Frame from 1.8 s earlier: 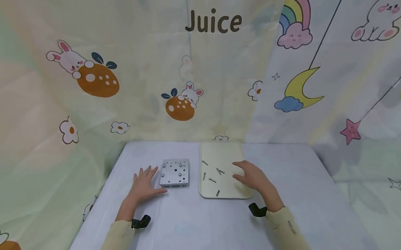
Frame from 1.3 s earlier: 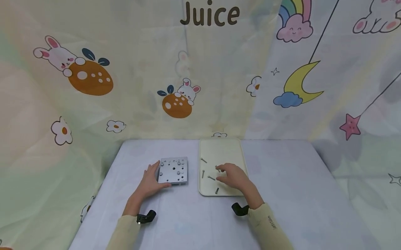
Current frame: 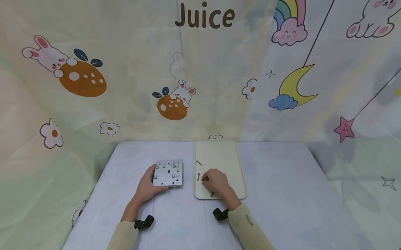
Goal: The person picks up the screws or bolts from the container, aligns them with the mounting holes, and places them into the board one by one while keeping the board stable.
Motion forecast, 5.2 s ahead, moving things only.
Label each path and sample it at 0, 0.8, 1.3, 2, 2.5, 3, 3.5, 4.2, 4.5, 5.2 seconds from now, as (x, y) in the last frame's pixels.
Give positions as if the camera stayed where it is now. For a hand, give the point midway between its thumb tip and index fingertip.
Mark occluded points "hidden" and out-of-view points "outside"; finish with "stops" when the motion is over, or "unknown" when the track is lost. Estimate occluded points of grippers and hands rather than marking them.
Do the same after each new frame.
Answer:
small metal screw: (205, 180) (185, 174) (177, 178) stops
small metal screw: (212, 194) (212, 194) (212, 194) (212, 194) (212, 194) (212, 194) (212, 194) (211, 192) (209, 191) (199, 176)
right hand: (203, 183) (185, 177) (178, 179) (178, 179) (178, 178) (197, 174) (213, 187) (211, 196) (209, 195) (198, 179)

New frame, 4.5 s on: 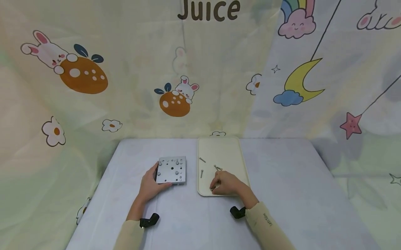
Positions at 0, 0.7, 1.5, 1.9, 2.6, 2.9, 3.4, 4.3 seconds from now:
small metal screw: (213, 189) (202, 174) (181, 164) (180, 166) stops
right hand: (213, 193) (202, 177) (182, 165) (180, 167) (181, 168) (181, 168) (191, 165) (204, 172)

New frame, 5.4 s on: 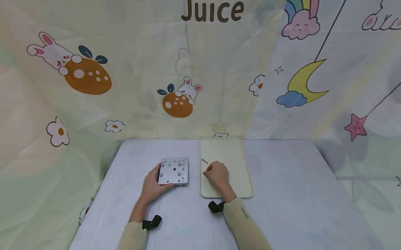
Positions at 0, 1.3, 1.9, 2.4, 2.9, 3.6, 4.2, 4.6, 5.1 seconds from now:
small metal screw: (204, 174) (185, 159) stops
small metal screw: (205, 161) hidden hidden hidden (204, 160) (203, 159) (195, 159) (181, 159) (176, 159)
right hand: (206, 174) (186, 158) (184, 159) (202, 156) (205, 161) (203, 161) (196, 160) (183, 160) (176, 160)

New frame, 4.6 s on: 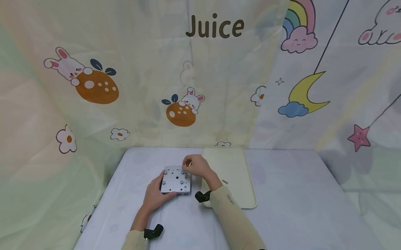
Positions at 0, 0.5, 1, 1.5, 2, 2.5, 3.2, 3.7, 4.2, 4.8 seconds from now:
small metal screw: (225, 181) (225, 181) (225, 181) (225, 181) (225, 181) (225, 181) (225, 181) (225, 181) (224, 181) (218, 173)
right hand: (186, 168) (179, 167) (179, 169) (180, 168) (182, 167) (222, 168) (228, 183) (227, 184) (228, 182) (220, 174)

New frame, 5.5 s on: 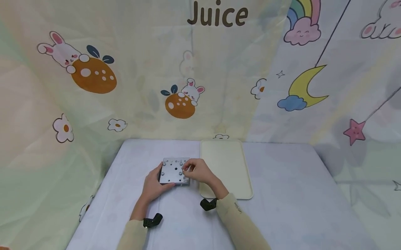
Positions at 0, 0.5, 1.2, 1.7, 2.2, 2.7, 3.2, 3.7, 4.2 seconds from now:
small metal screw: (183, 171) (180, 178) stops
right hand: (184, 173) (181, 179) (180, 180) (180, 180) (179, 181) (198, 178) (222, 186) (227, 192) (221, 196)

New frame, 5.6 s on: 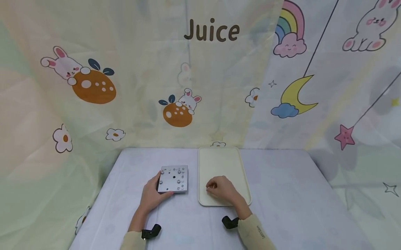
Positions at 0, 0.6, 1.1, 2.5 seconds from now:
small metal screw: (207, 187) (181, 176) (167, 184) (167, 188)
right hand: (208, 190) (181, 179) (166, 184) (172, 184)

